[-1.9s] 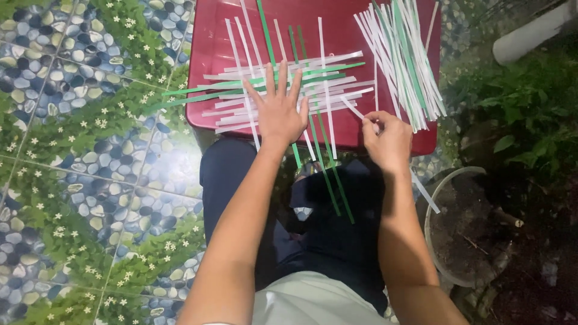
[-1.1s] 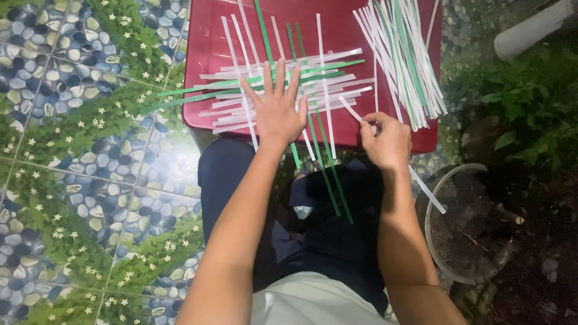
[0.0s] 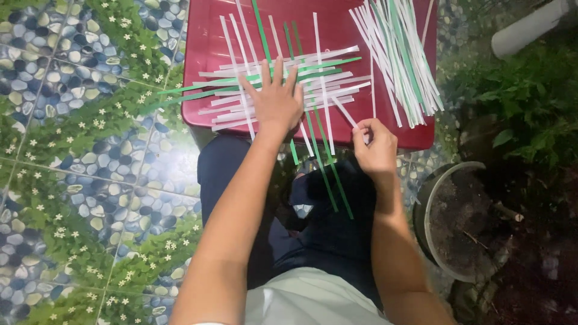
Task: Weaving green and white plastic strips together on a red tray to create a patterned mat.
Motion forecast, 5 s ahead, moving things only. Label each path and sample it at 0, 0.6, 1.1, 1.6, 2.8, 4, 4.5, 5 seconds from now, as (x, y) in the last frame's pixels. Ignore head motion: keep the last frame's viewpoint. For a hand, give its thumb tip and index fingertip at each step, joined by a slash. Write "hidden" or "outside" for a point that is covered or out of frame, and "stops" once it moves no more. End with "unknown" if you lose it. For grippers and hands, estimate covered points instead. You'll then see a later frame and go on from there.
white plastic strip: (377, 153) (381, 165) (382, 164) (385, 158) (366, 139) (339, 92) (338, 89) (398, 95)
left hand: (302, 84)/(296, 64) (299, 89)/(287, 57) (294, 88)/(290, 61) (294, 89)/(290, 60) (301, 97)/(298, 64) (313, 113)/(296, 69) stops
right hand: (358, 129)/(356, 131) (364, 147)/(362, 149) (367, 145)/(363, 145) (369, 136)/(368, 135) (329, 114)/(332, 106) (311, 100)/(317, 101) (309, 95)/(318, 99) (350, 91)/(347, 93)

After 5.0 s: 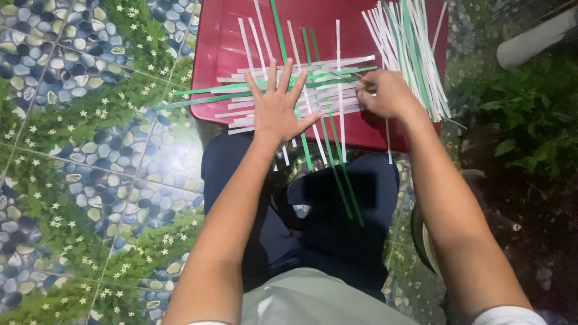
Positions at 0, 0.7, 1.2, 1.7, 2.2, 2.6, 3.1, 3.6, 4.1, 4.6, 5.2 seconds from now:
white plastic strip: (408, 99) (382, 114) (383, 109) (371, 97) (370, 99) (375, 103) (375, 102) (376, 103) (380, 102) (380, 102) (373, 101)
white plastic strip: (340, 90) (340, 90) (341, 90) (341, 89) (345, 87) (350, 86) (349, 85) (351, 84) (353, 84) (352, 83) (348, 89)
right hand: (360, 93)/(357, 95) (338, 108)/(344, 92) (341, 101)/(360, 93) (340, 97)/(358, 89) (347, 100)/(355, 89) (358, 98)/(354, 91) (353, 98)/(356, 89) (355, 97)/(358, 93) (364, 97)/(361, 92) (363, 97)/(360, 94) (356, 101)/(351, 94)

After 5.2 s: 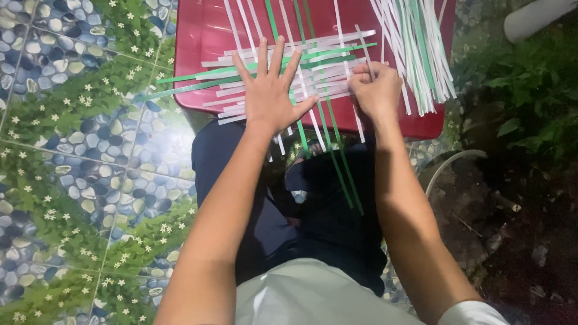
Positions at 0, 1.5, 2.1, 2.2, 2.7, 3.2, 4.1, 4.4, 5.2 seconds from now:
white plastic strip: (375, 83) (371, 80) (374, 79) (377, 80) (390, 83) (387, 85) (363, 68) (354, 68) (408, 80)
right hand: (356, 83)/(351, 76) (361, 76)/(349, 68) (364, 76)/(354, 67) (365, 78)/(355, 68) (380, 77)/(371, 71) (372, 74)/(371, 75) (344, 61)/(342, 56) (338, 57)/(336, 58) (357, 70)/(349, 63)

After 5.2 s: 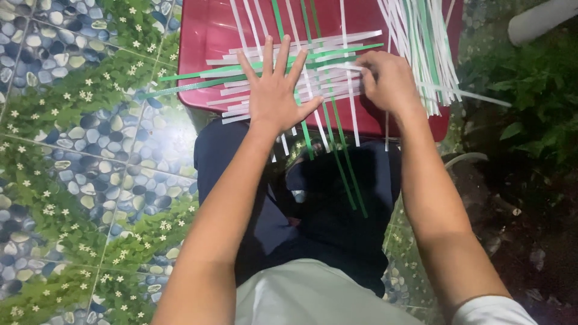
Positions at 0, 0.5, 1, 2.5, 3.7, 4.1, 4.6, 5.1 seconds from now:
white plastic strip: (415, 83) (421, 67) (409, 75) (392, 66) (402, 61) (413, 54) (409, 60) (426, 62)
right hand: (364, 71)/(356, 64) (345, 70)/(343, 66) (341, 68)/(339, 69) (324, 71)/(318, 72) (328, 65)/(325, 65) (341, 63)/(340, 62) (339, 62)/(337, 64) (355, 60)/(353, 60)

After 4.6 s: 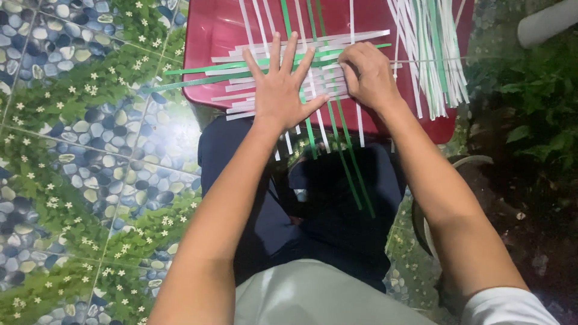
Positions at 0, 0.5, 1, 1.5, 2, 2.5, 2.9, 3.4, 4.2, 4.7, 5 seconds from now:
white plastic strip: (417, 60) (434, 63) (441, 59) (434, 58) (430, 53) (426, 61) (425, 64) (405, 66) (421, 71) (391, 153) (384, 155)
white plastic strip: (356, 73) (355, 72) (355, 72) (349, 73) (344, 75) (342, 73) (351, 74) stops
left hand: (330, 96)/(314, 44) (330, 97)/(314, 44) (331, 96)/(314, 44) (330, 96)/(314, 44) (331, 96)/(315, 45) (332, 97)/(315, 44) (332, 98)/(316, 44) (331, 97)/(315, 44) (331, 97)/(315, 45) (323, 82)/(315, 45) (320, 84)/(314, 46)
right hand: (345, 61)/(343, 63) (362, 60)/(360, 59) (373, 59)/(372, 60) (364, 64)/(361, 64) (360, 64)/(357, 64) (357, 66)/(354, 66) (360, 79)/(358, 76) (342, 85)/(337, 84) (349, 77)/(348, 77) (334, 134)/(333, 126) (344, 135)/(340, 133)

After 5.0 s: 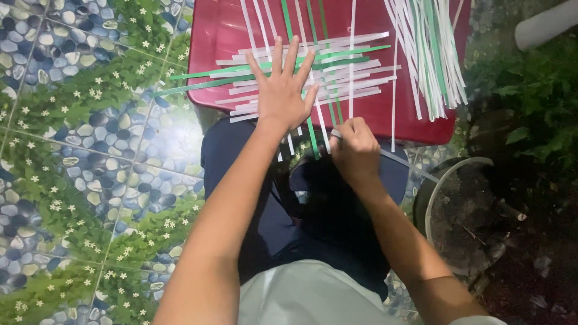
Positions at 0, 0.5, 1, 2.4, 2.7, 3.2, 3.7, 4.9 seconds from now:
white plastic strip: (384, 153) (383, 152) (387, 149) (425, 68) (425, 71) (441, 59) (421, 52) (425, 45)
white plastic strip: (351, 75) (351, 75) (351, 75) (363, 66) (364, 67) (366, 67) (355, 67) (353, 64)
woven green and white mat: (300, 76) (300, 76) (300, 75) (306, 60) (308, 62) (308, 59) (304, 59) (303, 59)
left hand: (320, 84)/(314, 48) (321, 83)/(315, 47) (322, 85)/(316, 48) (329, 70)/(329, 35) stops
right hand: (344, 135)/(340, 132) (332, 128)/(342, 134) (345, 124)/(346, 123) (354, 112)/(353, 38) (353, 109)/(361, 38) (364, 100)/(364, 32) (356, 99)/(355, 31) (354, 98)/(350, 30)

